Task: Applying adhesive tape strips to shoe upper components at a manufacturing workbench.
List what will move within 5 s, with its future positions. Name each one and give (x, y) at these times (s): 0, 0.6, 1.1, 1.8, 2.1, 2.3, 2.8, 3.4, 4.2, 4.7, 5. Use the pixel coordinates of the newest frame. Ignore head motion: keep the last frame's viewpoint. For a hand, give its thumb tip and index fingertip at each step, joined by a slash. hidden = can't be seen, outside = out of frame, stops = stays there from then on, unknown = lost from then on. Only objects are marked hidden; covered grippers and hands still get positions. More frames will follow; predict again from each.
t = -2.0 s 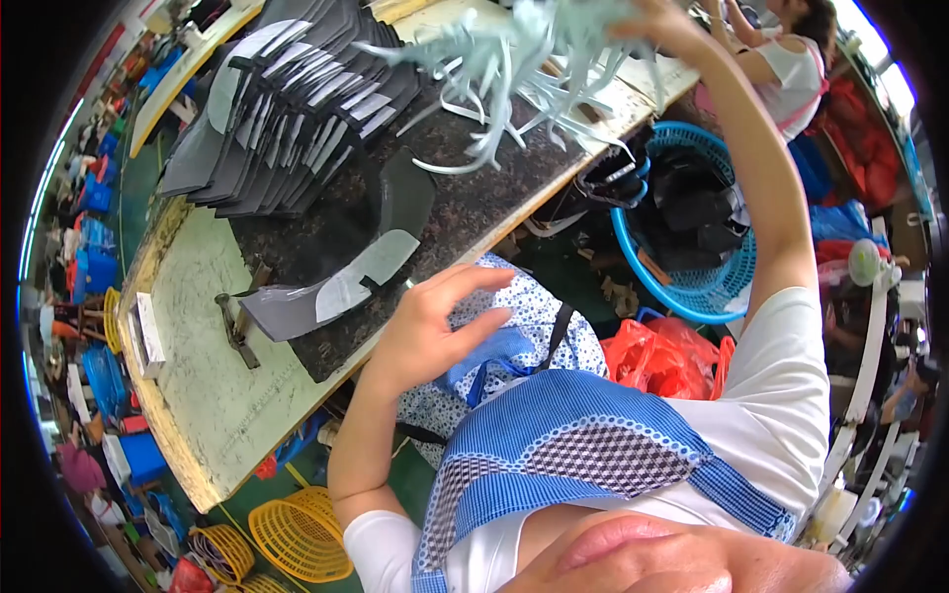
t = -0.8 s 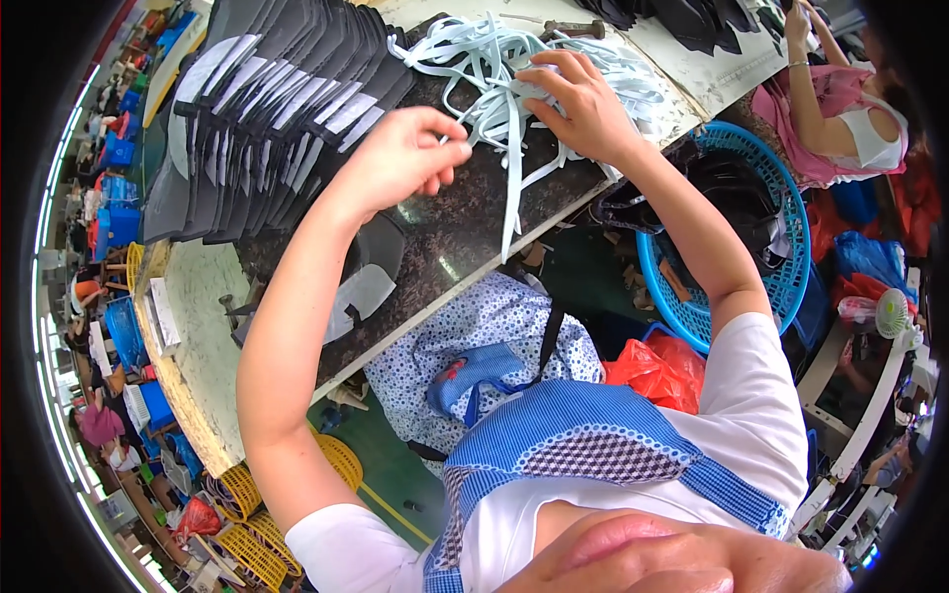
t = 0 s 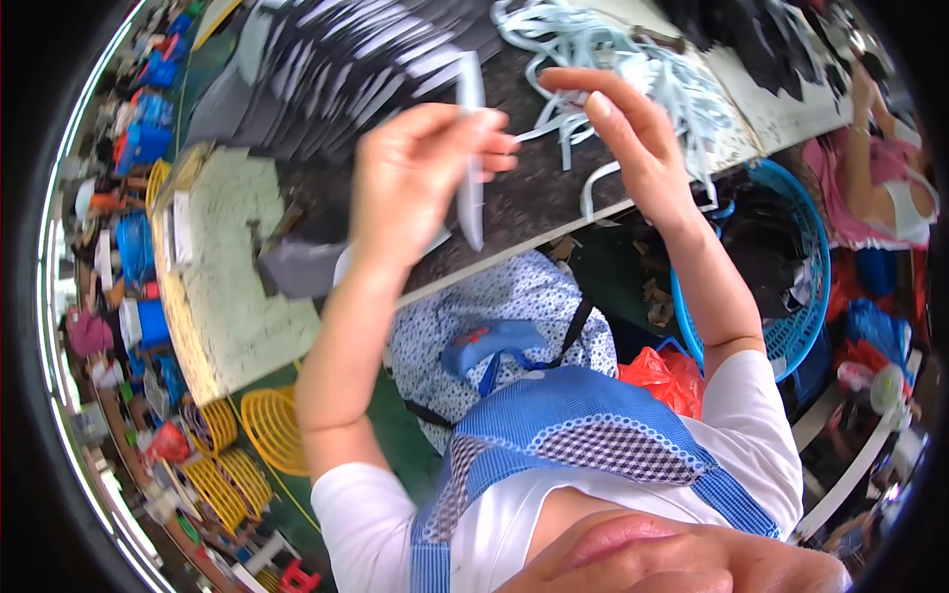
black and grey shoe upper: (323, 252) (342, 244) (360, 235) (348, 262) (382, 241) (381, 237) (383, 228) (381, 210) (397, 250) (363, 236) (380, 242)
pale blue tape strip: (472, 148) (558, 229) (387, 285) (405, 254) (421, 239) (423, 237) (408, 238) (371, 251) hidden hidden hidden
left hand: (483, 111)/(499, 115) (345, 300)/(345, 275) (406, 338)/(388, 311) (381, 316)/(379, 279) (435, 294)/(436, 249) (430, 280)/(431, 238) (439, 261)/(434, 237) (473, 266)/(457, 186) (458, 252)/(452, 258) (426, 240)/(419, 246) (367, 255)/(368, 237)
right hand: (580, 112)/(562, 93) (545, 151)/(536, 130) (372, 283)/(387, 283) (429, 228)/(450, 223) (454, 185)/(469, 173) (466, 179)/(475, 166) (481, 172)/(489, 162) (499, 198)/(468, 169) (498, 149)/(511, 145) (481, 224)/(446, 207) (455, 210)/(449, 203)

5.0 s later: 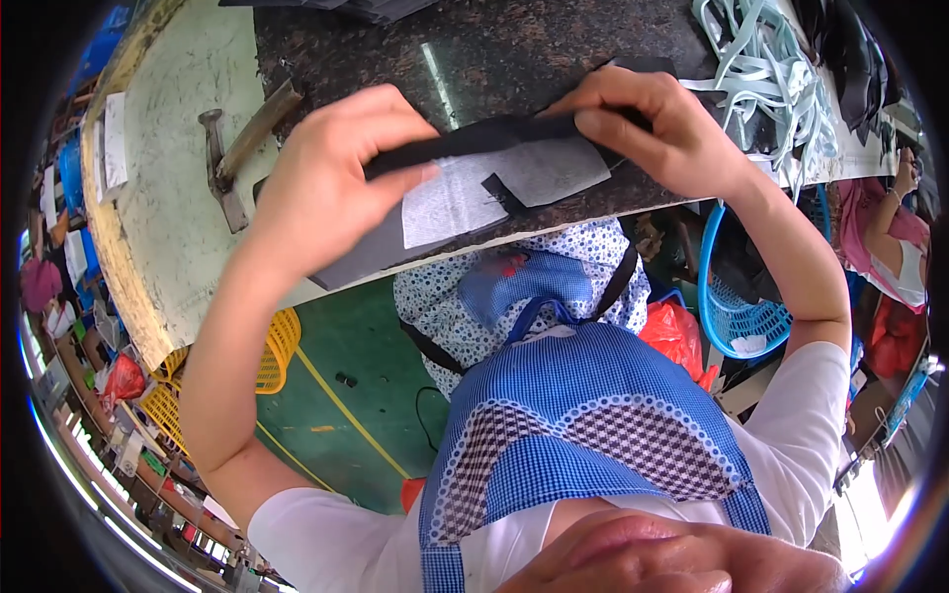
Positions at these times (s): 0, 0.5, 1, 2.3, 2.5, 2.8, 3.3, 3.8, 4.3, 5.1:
bundle of pale blue tape strips: (768, 86) (768, 86) (768, 86) (768, 86) (768, 86) (768, 86) (768, 86) (804, 87) (765, 75) (773, 90)
black and grey shoe upper: (482, 170) (433, 196) (418, 218) (508, 268) (550, 271) stops
pale blue tape strip: hidden hidden hidden hidden hidden hidden hidden (825, 14) outside (852, 134)
left hand: (422, 175)/(426, 146) (370, 196)/(370, 169) (357, 247)/(367, 211) unknown
right hand: (580, 138)/(567, 123) (461, 204)/(424, 151) (510, 210)/(430, 193) (542, 296)/(536, 272) (646, 219)/(636, 195) outside unknown

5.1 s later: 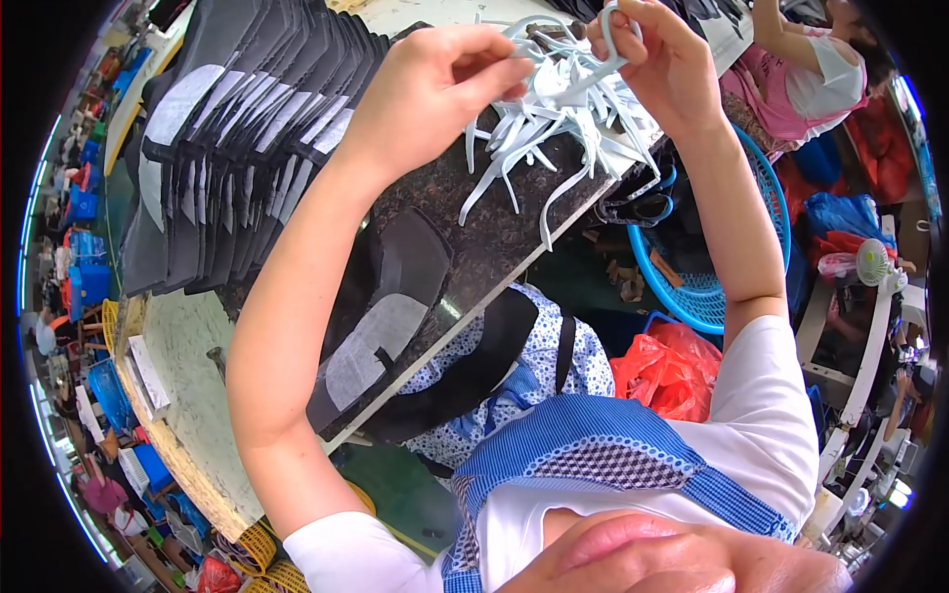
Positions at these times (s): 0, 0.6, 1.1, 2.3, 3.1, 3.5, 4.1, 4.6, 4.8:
black and grey shoe upper: (368, 334) (368, 334) (368, 334) (382, 314) (387, 340) (378, 329) (371, 329) (377, 324) (389, 321)
pale blue tape strip: (590, 77) (548, 64) (561, 48) (382, 383) (383, 344) (386, 327) (370, 334) (384, 311) (390, 279)
left hand: (524, 78)/(513, 75) (547, 111)/(538, 102) (515, 97)/(516, 82) (412, 423)/(390, 406) (400, 414)/(367, 375) (416, 360)/(397, 312) (440, 345)/(401, 292) (366, 282)/(323, 247) (375, 327)/(360, 328)
right hand: outside/(631, 26) outside/(583, 16) (578, 17)/(560, 30) (374, 390)/(382, 382) (392, 304)/(401, 291) (404, 263)/(412, 240) (412, 247)/(426, 239) (465, 274)/(413, 243) (422, 219)/(418, 221)

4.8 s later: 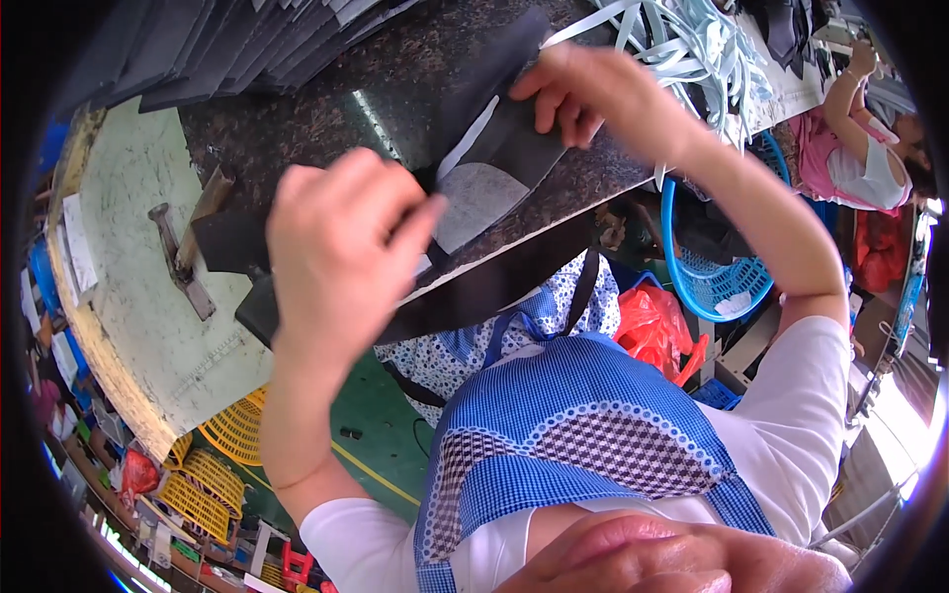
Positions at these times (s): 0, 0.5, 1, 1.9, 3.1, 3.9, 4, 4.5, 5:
black and grey shoe upper: (452, 200) (403, 252) (414, 236) (397, 278) (463, 296) (491, 292) stops
black and grey shoe upper: hidden hidden hidden hidden hidden hidden outside (429, 219) (429, 219)
pale blue tape strip: (463, 145) (325, 289) hidden hidden hidden hidden hidden hidden hidden
pale blue tape strip: hidden hidden hidden hidden hidden outside outside (712, 18) (700, 56)
left hand: (421, 203)/(398, 200) (483, 234)/(473, 233) (358, 244)/(342, 236) (318, 319)/(318, 290) (226, 322)/(203, 297) unknown
right hand: (535, 88)/(514, 88) (550, 143)/(515, 113) (489, 192)/(461, 179) (453, 261)/(378, 263) (499, 326)/(500, 311) outside outside (779, 9)/outside (762, 86)/(748, 77)

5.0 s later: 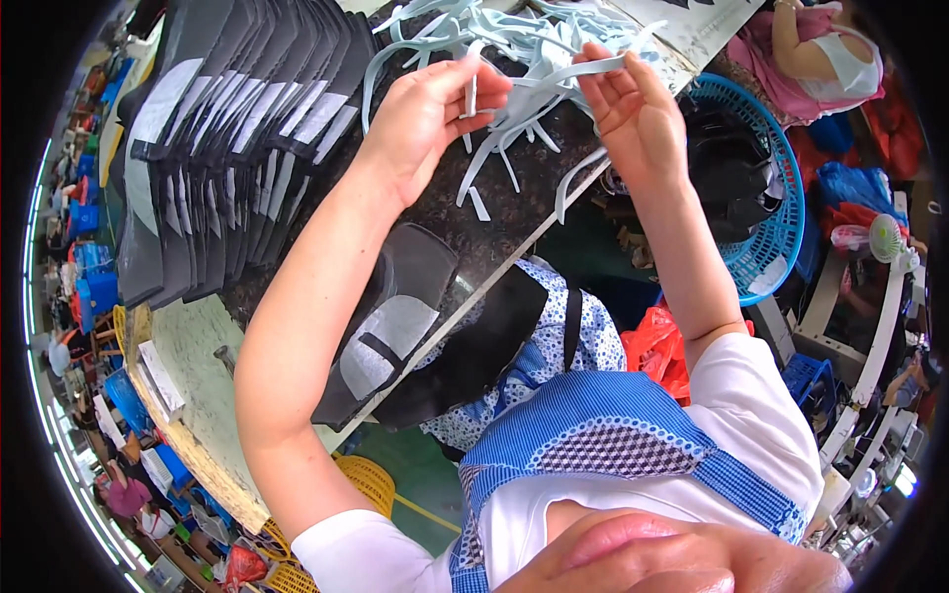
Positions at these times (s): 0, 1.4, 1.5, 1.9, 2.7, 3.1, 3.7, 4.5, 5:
black and grey shoe upper: (374, 329) (350, 352) (375, 348) (383, 345) (391, 322) (373, 321) (364, 318) (385, 340) (372, 353)
pale blue tape strip: (541, 77) (331, 319) (350, 363) (390, 355) (410, 317) (393, 313) (370, 338) (344, 377) hidden
left hand: (478, 59)/(500, 74) (362, 410)/(348, 391) (404, 413)/(385, 393) (421, 411)/(396, 389) (450, 386)/(423, 341) (417, 357)/(408, 320) (482, 320)/(433, 257) (451, 321)/(443, 324) (411, 328)/(407, 333)
right hand: (632, 53)/(614, 54) (334, 331)/(363, 314) (346, 362)/(362, 350) (389, 355)/(407, 349) (437, 272)/(448, 240) (451, 238)/(464, 212) (461, 257)/(437, 238) (447, 205)/(450, 180) (460, 311)/(421, 307)

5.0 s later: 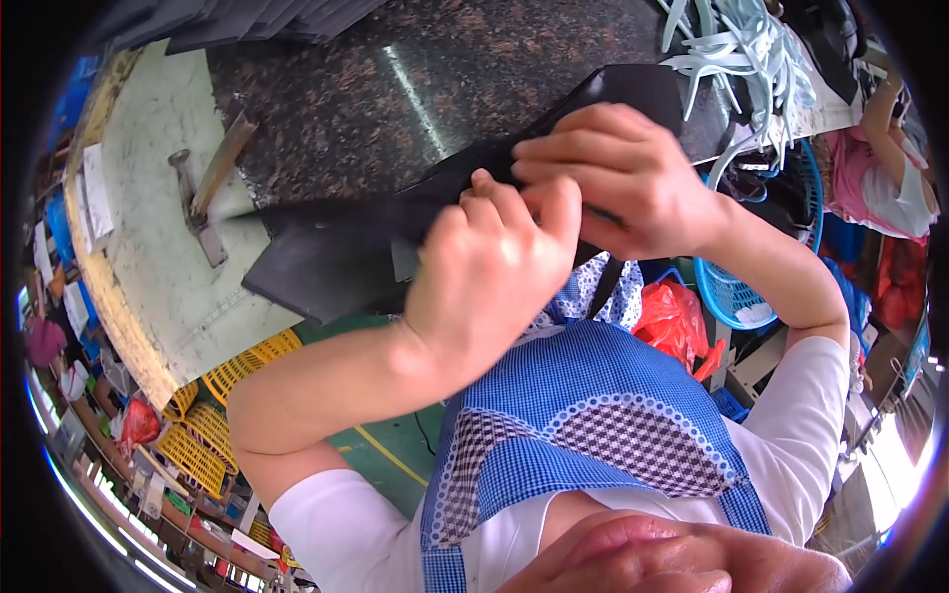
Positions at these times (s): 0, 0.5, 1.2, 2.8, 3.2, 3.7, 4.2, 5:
bundle of pale blue tape strips: (749, 62) (749, 62) (749, 62) (749, 62) (749, 62) (795, 54) (814, 78) (814, 78)
black and grey shoe upper: (437, 208) (454, 219) (411, 237) (565, 248) stops
black and grey shoe upper: hidden hidden hidden hidden (481, 141) (496, 175) stops
pale blue tape strip: hidden hidden hidden hidden outside hidden outside (822, 4)
left hand: (487, 195)/(492, 199) (373, 222)/(367, 200) (331, 267)/(341, 228) unknown
right hand: (571, 203)/(538, 175) (525, 224)/(524, 186) (485, 245)/(410, 224) outside outside unknown

